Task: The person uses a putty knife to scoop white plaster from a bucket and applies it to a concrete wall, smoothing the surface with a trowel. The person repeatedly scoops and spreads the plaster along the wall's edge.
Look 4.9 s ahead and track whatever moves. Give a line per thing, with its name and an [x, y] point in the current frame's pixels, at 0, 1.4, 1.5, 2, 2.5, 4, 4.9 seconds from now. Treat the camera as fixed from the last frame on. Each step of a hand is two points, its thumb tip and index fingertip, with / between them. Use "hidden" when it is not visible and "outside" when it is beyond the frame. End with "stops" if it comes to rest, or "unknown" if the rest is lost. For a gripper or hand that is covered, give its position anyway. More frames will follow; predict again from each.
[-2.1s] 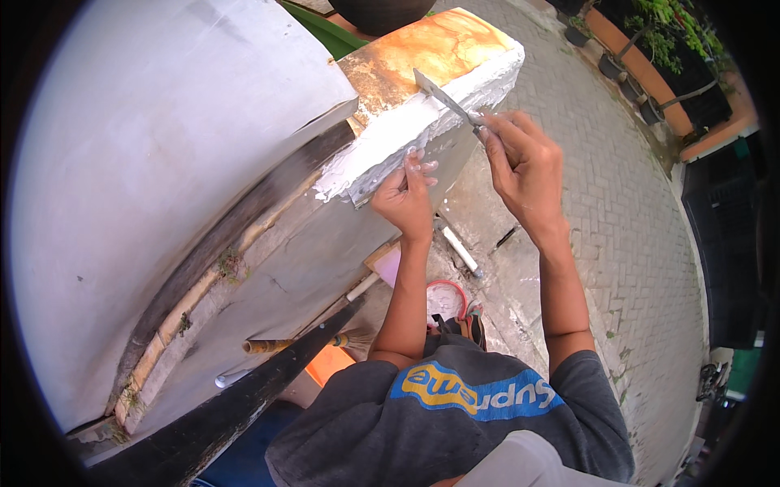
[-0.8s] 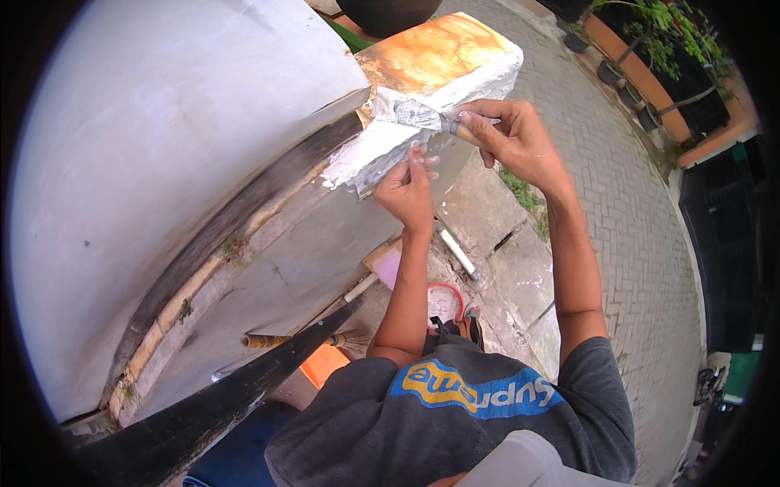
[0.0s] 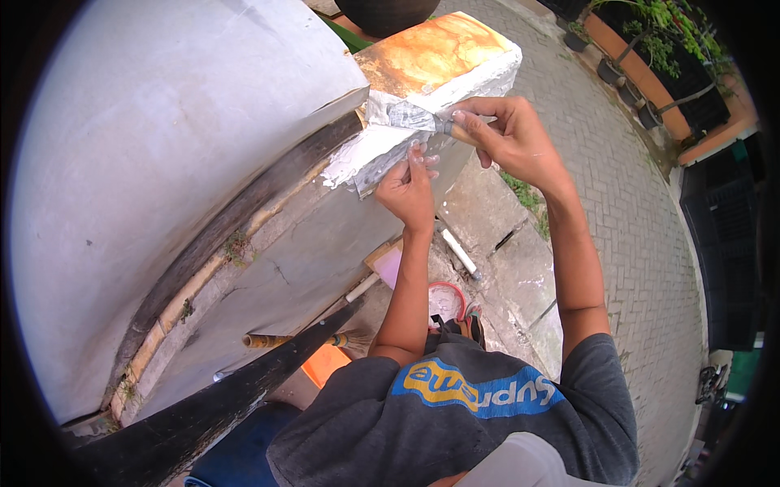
metal putty knife: [430, 121] [438, 161] [465, 173] [483, 182] [461, 185] [468, 166] [469, 153]
plaster-stained rectangular board: [388, 166] [378, 170] [378, 172] [380, 160] [363, 164] [381, 161] [392, 159]
left hand: [414, 147]/[421, 145] [412, 151]/[424, 156] [411, 150]/[422, 151] [410, 155]/[413, 149] [396, 191]/[391, 185] [389, 164]/[401, 158] [398, 163]/[413, 156]
right hand: [457, 118]/[450, 120] [464, 180]/[459, 166] [490, 189]/[483, 172] [491, 206]/[491, 192] [473, 205]/[471, 191] [490, 187]/[481, 165] [490, 174]/[484, 152]

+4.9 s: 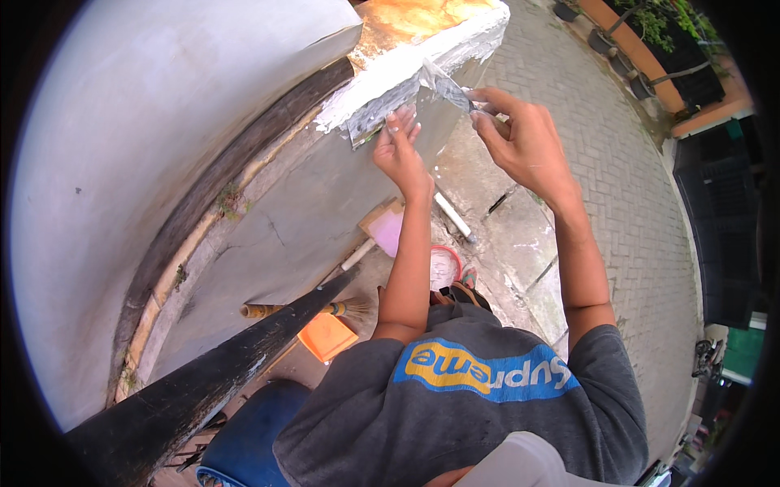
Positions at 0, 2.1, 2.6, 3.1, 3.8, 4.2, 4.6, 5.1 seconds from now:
metal putty knife: [461, 99] [465, 275] [451, 293] [478, 302] [424, 122] [426, 124] [430, 118] [430, 118]
right hand: [483, 118]/[476, 98] [473, 289]/[470, 278] [458, 307]/[456, 296] [487, 307]/[485, 301] [394, 135]/[409, 116] [386, 133]/[399, 116] [392, 125]/[398, 118] [395, 125]/[402, 114]

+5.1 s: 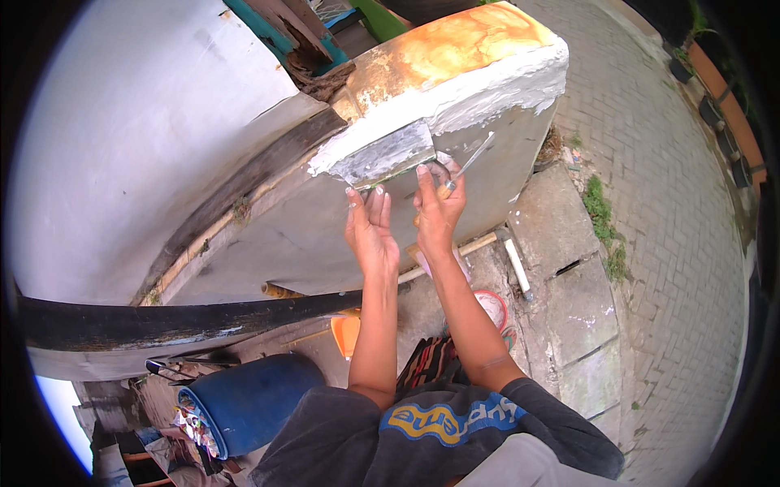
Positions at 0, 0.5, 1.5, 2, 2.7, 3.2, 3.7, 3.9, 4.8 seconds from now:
metal putty knife: [464, 168] [465, 166] [469, 158] [477, 158] [475, 230] [471, 256] [476, 222] [503, 165] [412, 94]
plaster-stained rectangular board: [384, 155] [384, 156] [385, 153] [388, 156] [376, 248] [366, 269] [326, 288] [327, 300] [331, 313]
left hand: [348, 191]/[362, 192] [349, 190]/[361, 193] [359, 198]/[366, 194] [362, 195]/[369, 189] [367, 234]/[388, 201] [386, 294]/[372, 237] [353, 311]/[371, 253] [344, 324]/[363, 271] [355, 335]/[375, 284]
right hand: [421, 169]/[438, 158] [421, 169]/[439, 158] [425, 161]/[444, 149] [429, 168]/[449, 151] [445, 249]/[448, 238] [421, 295]/[430, 279] [495, 251]/[494, 224] [540, 150]/[523, 137] [423, 57]/[419, 45]

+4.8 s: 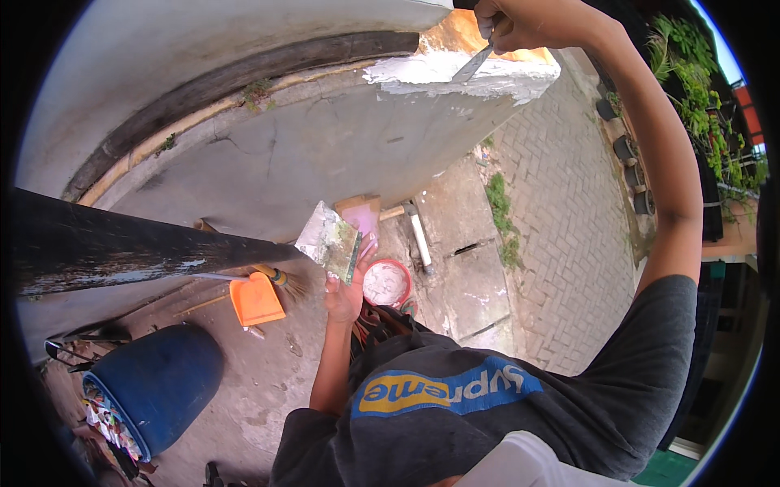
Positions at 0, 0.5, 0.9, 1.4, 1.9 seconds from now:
metal putty knife: [480, 57] [497, 39] [516, 74] [486, 197] [510, 212]
plaster-stained rectangular board: [329, 241] [332, 238] [373, 209] [424, 211] [442, 241]
left hand: [334, 275]/[341, 224] [333, 268]/[345, 224] [331, 224]/[393, 196] [373, 202]/[441, 198] [387, 223]/[453, 228]
right hand: [510, 40]/[504, 30] [539, 39]/[531, 26] [540, 99]/[534, 84] [502, 214]/[495, 206] [514, 242]/[503, 239]

